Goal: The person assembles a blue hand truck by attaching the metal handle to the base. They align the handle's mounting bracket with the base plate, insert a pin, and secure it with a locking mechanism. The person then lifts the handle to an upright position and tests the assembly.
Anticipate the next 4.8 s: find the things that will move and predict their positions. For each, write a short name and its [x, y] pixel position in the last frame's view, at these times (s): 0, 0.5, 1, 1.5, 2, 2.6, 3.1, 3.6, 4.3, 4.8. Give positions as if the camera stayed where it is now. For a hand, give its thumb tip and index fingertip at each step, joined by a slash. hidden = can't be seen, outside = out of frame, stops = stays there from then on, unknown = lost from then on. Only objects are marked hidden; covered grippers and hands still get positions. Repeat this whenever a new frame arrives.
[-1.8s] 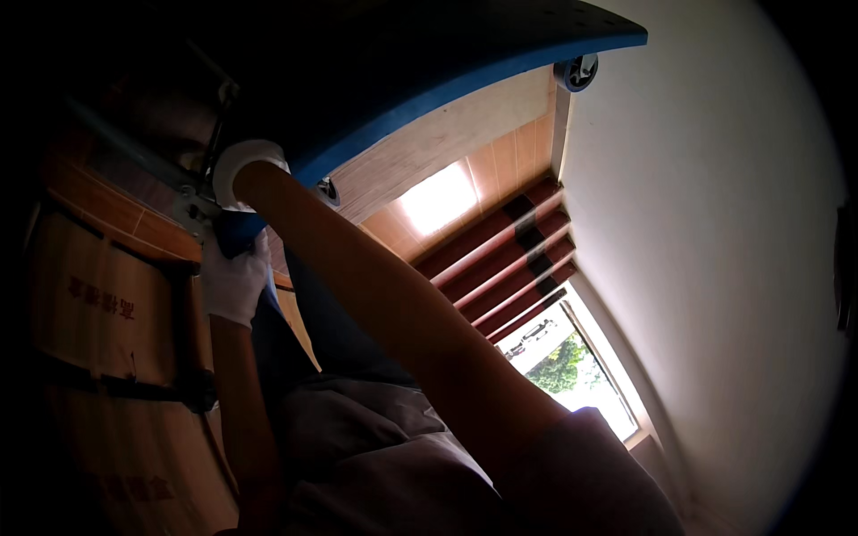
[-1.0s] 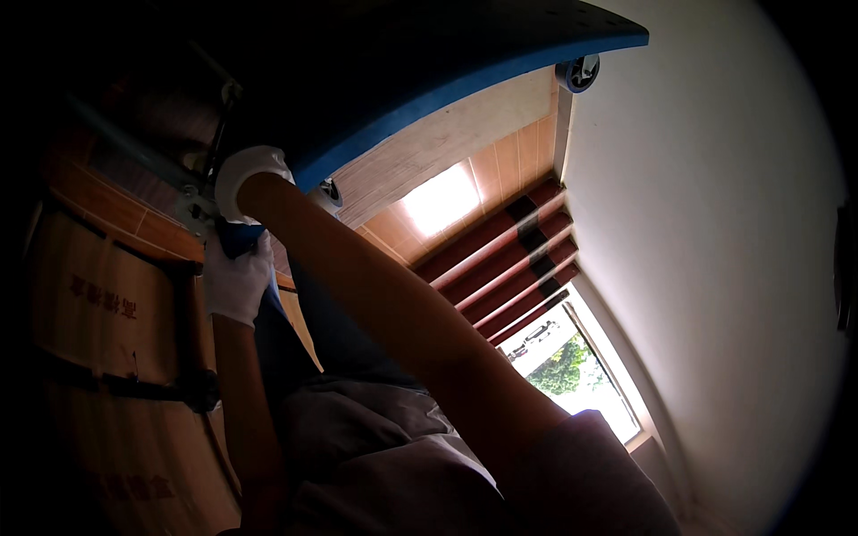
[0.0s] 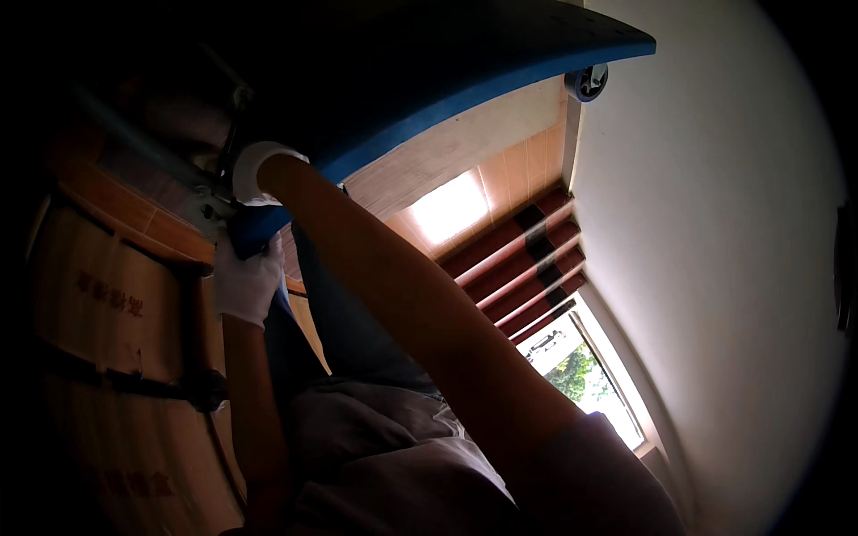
blue hand truck with metal handle: [395, 74] [399, 79] [403, 83] [401, 88] [351, 97] [240, 160] [235, 172] [300, 121] [383, 105] [369, 95]
left hand: [275, 231]/[242, 218] [274, 230]/[246, 216] [276, 234]/[244, 218] [233, 241]/[262, 220] [277, 248]/[288, 242] [229, 233]/[265, 213] [237, 231]/[259, 217] [248, 228]/[272, 220] [263, 257]/[237, 234] [205, 240]/[236, 229]
right hand: [254, 182]/[257, 181] [255, 199]/[256, 190] [254, 191]/[256, 189] [252, 194]/[262, 191] [254, 194]/[262, 188] [114, 128]/[144, 93] [132, 96]/[138, 101] [143, 130]/[153, 110] [154, 166]/[160, 167] [133, 139]/[142, 149]

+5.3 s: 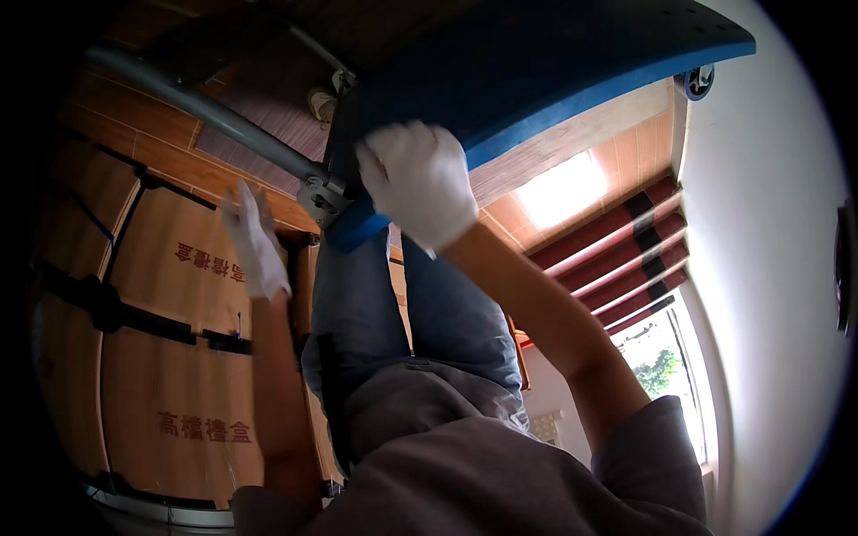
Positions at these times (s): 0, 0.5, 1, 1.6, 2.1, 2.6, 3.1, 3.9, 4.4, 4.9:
blue hand truck with metal handle: [483, 87] [482, 89] [481, 84] [475, 85] [486, 83] [480, 84] [464, 99] [464, 94] [491, 80] [463, 86]
left hand: [249, 185]/[242, 185] [272, 114]/[252, 112] [274, 114]/[257, 113] [271, 110]/[266, 123] [268, 107]/[258, 114] [270, 105]/[252, 106] [261, 110]/[234, 113] [260, 107]/[238, 109] [256, 204]/[259, 195] [380, 216]/[394, 211]
right hand: [362, 175]/[370, 158] [394, 220]/[384, 184] [385, 214]/[377, 184] [361, 180]/[370, 181] [369, 177]/[371, 179] [387, 204]/[373, 202] [364, 238]/[358, 225] [387, 238]/[384, 242] [367, 169]/[365, 163] [364, 179]/[375, 167]

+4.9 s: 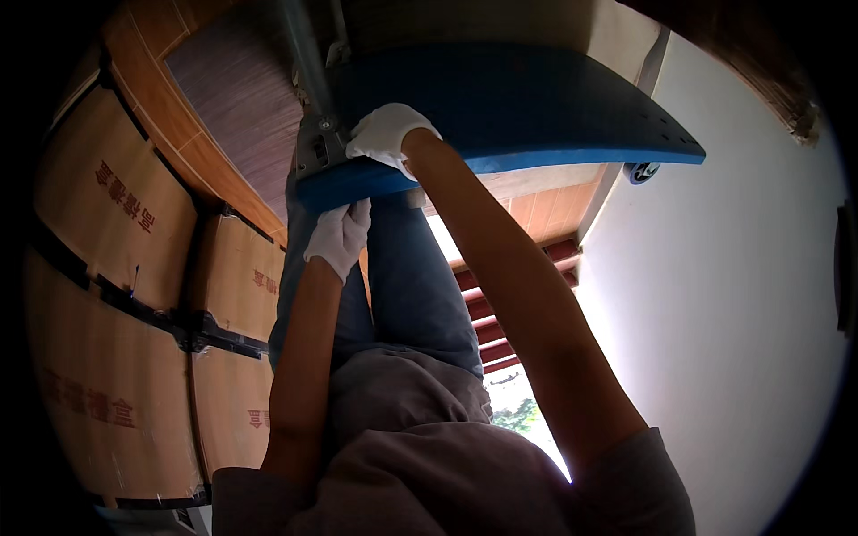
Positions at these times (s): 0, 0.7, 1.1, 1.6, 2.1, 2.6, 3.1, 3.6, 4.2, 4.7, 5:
blue hand truck with metal handle: [476, 107] [472, 109] [468, 106] [429, 89] [400, 104] [476, 101] [494, 116] [494, 114] [489, 109] [491, 112] [510, 107]
left hand: [345, 196]/[360, 195] [353, 189]/[353, 186] [361, 193]/[363, 188] [371, 198]/[375, 180] [379, 199]/[390, 179] [350, 206]/[355, 191] [320, 200]/[333, 190] [306, 185]/[327, 180] [303, 175]/[338, 170] [344, 181]/[315, 151] [355, 176]/[326, 145]
right hand: [354, 152]/[362, 146] [366, 165]/[361, 150] [369, 158]/[370, 146] [371, 151]/[375, 151] [378, 141]/[379, 147] [420, 116]/[412, 119] [446, 144]/[446, 139] [337, 106]/[327, 100] [249, 6]/[262, 25] outside outside

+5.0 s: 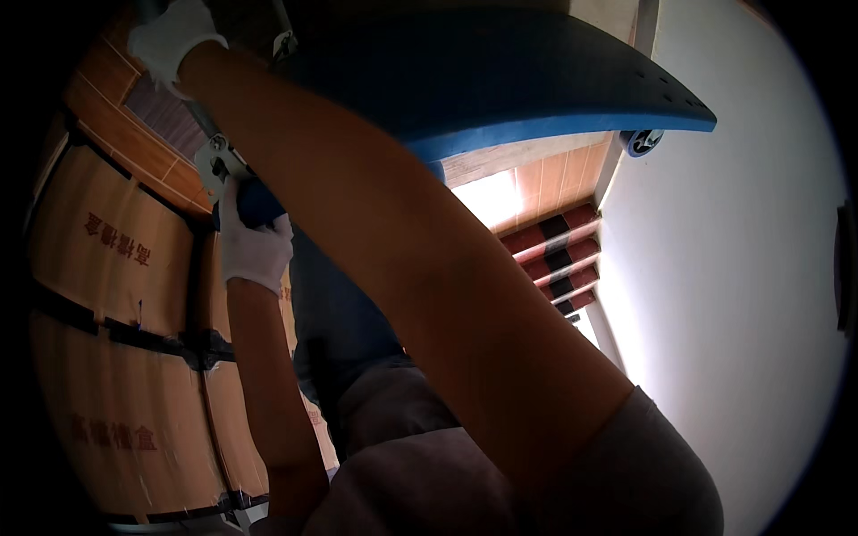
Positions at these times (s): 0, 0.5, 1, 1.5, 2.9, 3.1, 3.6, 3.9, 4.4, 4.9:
blue hand truck with metal handle: [449, 80] [455, 97] [451, 90] [445, 82] [454, 81] [456, 76] stops
left hand: [278, 205]/[245, 179] [247, 213]/[235, 196] [227, 201]/[243, 191] [220, 204]/[240, 193] [223, 205]/[245, 185] [217, 200]/[238, 184] [222, 195]/[240, 180] [228, 212]/[244, 188] [227, 205]/[242, 186] [220, 195]/[240, 186]
right hand: [142, 45]/[148, 51] [289, 150]/[285, 158] [269, 156]/[279, 162] [280, 164]/[273, 165] [274, 156]/[273, 155] [272, 155]/[270, 154] [241, 185]/[246, 182] [266, 160]/[265, 156] stops

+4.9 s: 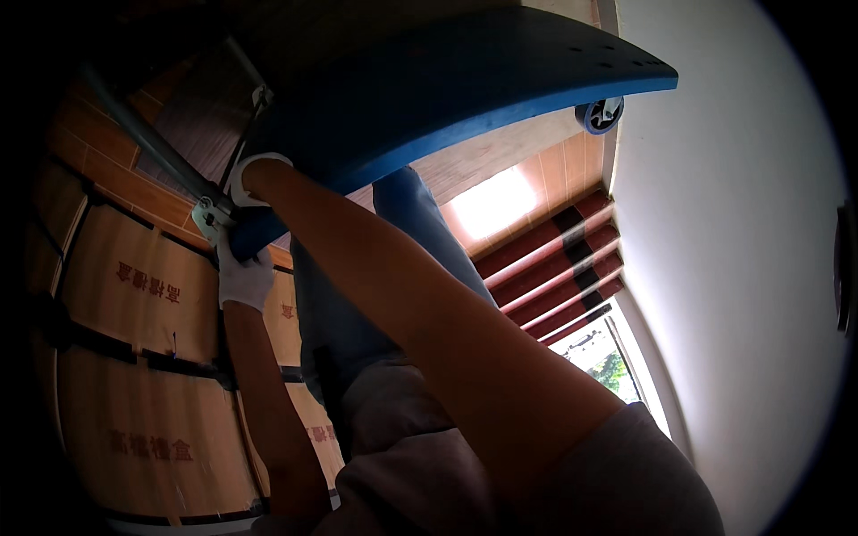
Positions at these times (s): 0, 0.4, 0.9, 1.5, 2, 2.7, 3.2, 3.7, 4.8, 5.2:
blue hand truck with metal handle: [409, 94] [407, 95] [407, 95] [403, 96] [404, 96] [409, 92] [402, 95] [402, 93] [392, 104] [400, 99]
left hand: [225, 238]/[240, 228] [226, 234]/[242, 226] [228, 236]/[244, 225] [227, 229]/[238, 218] [227, 231]/[241, 221] [232, 227]/[248, 214] [230, 233]/[239, 220] [239, 233]/[236, 222] [262, 233]/[238, 216] [265, 231]/[238, 214]
right hand: [259, 200]/[259, 198] [247, 229]/[247, 221] [255, 198]/[253, 197] [237, 210]/[245, 202] [260, 203]/[256, 203] [241, 202]/[243, 198] [254, 202]/[252, 199] [245, 219]/[250, 214] [249, 204]/[264, 199] [251, 204]/[258, 197]

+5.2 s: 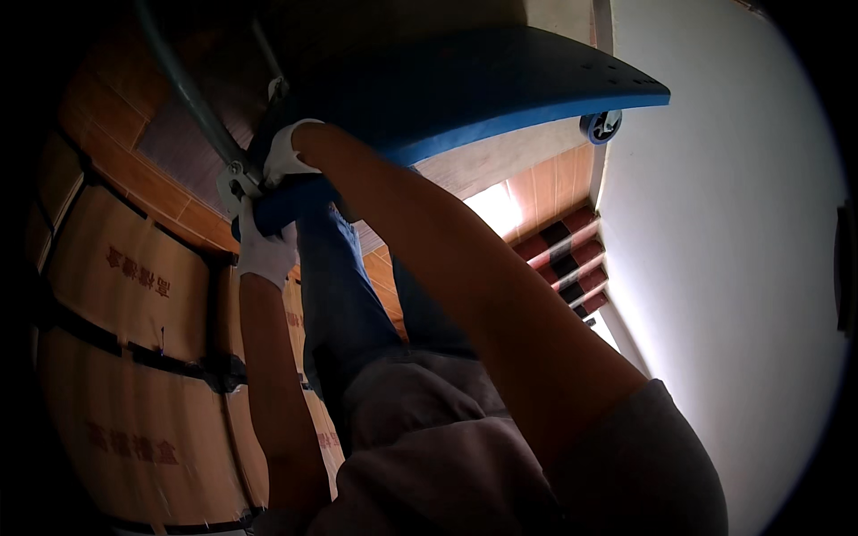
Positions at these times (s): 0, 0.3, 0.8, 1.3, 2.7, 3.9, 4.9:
blue hand truck with metal handle: [429, 99] [431, 96] [433, 100] [432, 100] [383, 118] [391, 110] [395, 108]
left hand: [284, 214]/[255, 195] [283, 220]/[253, 199] [275, 225]/[254, 200] [245, 228]/[269, 208] [309, 224]/[300, 209] [278, 224]/[285, 218] [302, 223]/[301, 217]
right hand: [274, 184]/[279, 179] [277, 181]/[278, 174] [274, 178]/[279, 179] [308, 174]/[305, 171] [271, 193]/[284, 176] stops

